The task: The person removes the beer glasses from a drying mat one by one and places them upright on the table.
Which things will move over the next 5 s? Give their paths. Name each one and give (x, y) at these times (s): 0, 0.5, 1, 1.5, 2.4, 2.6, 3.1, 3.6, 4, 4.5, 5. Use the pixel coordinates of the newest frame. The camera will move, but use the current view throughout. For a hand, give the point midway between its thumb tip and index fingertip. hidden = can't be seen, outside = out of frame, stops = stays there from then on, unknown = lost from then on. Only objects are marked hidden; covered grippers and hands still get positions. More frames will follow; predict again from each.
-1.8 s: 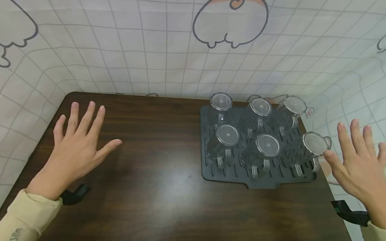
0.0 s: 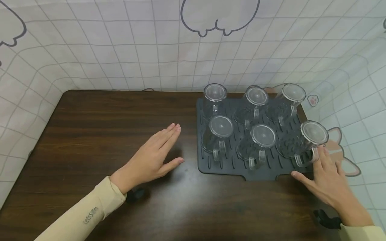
clear beer mug with handle: (217, 135) (217, 135) (217, 135) (217, 135) (217, 135) (217, 135) (218, 135) (219, 135) (220, 135) (225, 134) (227, 136)
left hand: (182, 144) (198, 151) (205, 154) (211, 154) (221, 155) (224, 156) (227, 156) (228, 156) (227, 157) (224, 157) (223, 156)
right hand: (300, 157) (294, 157) (292, 158) (291, 158) (292, 158) (292, 158) (291, 158) (292, 158) (295, 157) (302, 158) (324, 151)

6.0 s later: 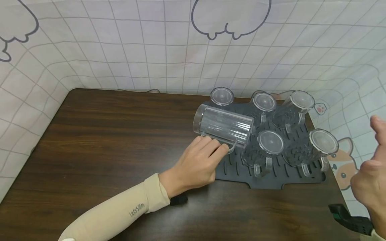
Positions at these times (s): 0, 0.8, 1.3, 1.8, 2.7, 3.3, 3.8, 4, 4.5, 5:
clear beer mug with handle: (224, 125) (224, 124) (222, 123) (222, 123) (223, 125) (234, 116) (237, 113) (237, 113) (233, 113) (228, 114)
left hand: (217, 149) (223, 149) (222, 150) (221, 151) (223, 151) (203, 138) (192, 131) (195, 132) (202, 134) (202, 127)
right hand: (360, 136) (272, 125) (247, 129) (243, 128) (243, 129) (253, 122) (257, 120) (256, 120) (252, 120) (247, 121)

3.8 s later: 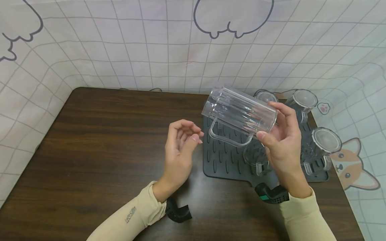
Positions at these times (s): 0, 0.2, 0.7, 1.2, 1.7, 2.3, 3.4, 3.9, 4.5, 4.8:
clear beer mug with handle: (239, 112) (239, 113) (235, 112) (230, 113) (230, 113) (228, 111) (219, 107) (214, 109) (208, 109) (203, 110)
left hand: (195, 130) (198, 131) (205, 133) (205, 126) (205, 124) (205, 124) (202, 126) (203, 129) (201, 130) (197, 130)
right hand: (260, 119) (259, 119) (255, 119) (250, 120) (249, 120) (248, 121) (298, 108) (329, 114) (343, 125) (334, 139)

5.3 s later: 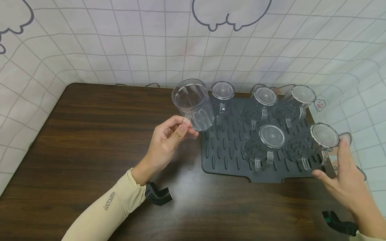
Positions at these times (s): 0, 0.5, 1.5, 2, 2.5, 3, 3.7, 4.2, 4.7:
clear beer mug with handle: (194, 106) (188, 104) (179, 99) stops
left hand: (189, 126) (185, 124) (178, 115) (177, 111) (179, 111) (180, 111) (180, 110) (180, 108) (176, 107)
right hand: (321, 151) (310, 156) (298, 163) stops

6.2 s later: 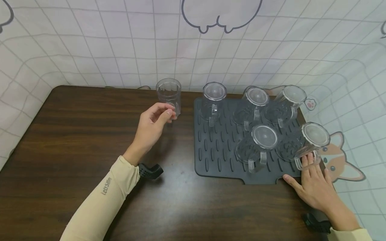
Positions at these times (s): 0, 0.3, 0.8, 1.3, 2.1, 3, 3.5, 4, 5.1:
left hand: (174, 111) (187, 122) (213, 141) (234, 157) (252, 162) (257, 168) (254, 166) (252, 166) (238, 163)

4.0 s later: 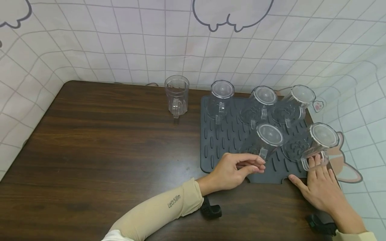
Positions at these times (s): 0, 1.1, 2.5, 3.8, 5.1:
clear beer mug with handle: (262, 142) (259, 141) (229, 126) (219, 123) (211, 129)
left hand: (258, 164) (244, 161) (226, 148) (217, 147) (212, 153)

